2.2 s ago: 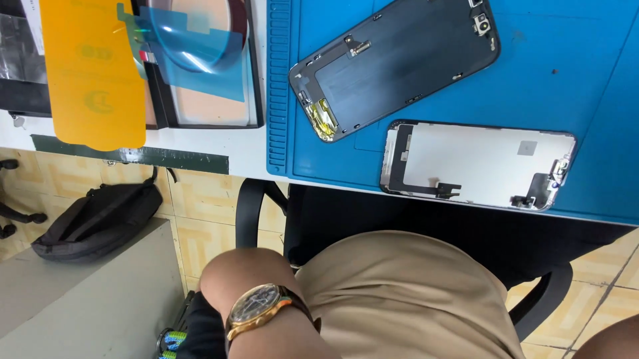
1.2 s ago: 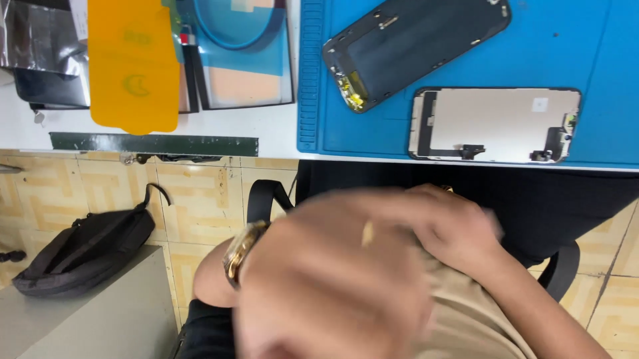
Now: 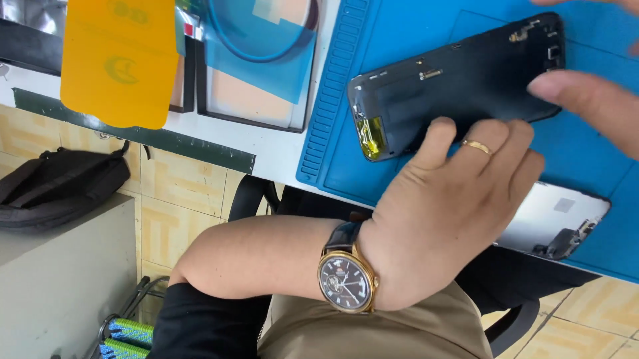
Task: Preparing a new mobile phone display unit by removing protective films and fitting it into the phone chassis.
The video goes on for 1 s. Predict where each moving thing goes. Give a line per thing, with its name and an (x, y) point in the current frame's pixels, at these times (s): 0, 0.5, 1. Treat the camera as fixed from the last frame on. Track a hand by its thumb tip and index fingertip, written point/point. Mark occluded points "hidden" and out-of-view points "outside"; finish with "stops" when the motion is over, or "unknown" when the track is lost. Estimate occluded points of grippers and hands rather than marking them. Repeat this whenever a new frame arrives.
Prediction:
dark phone chassis with yellow tape: (457, 86) (468, 102) (478, 111)
silver-backed phone display: (524, 211) (523, 247) (498, 293)
left hand: (511, 161)/(505, 168) (489, 193)/(463, 220) (426, 240)/(444, 251)
right hand: (528, 88)/outside (481, 138)/(448, 34) (497, 151)/(491, 49)

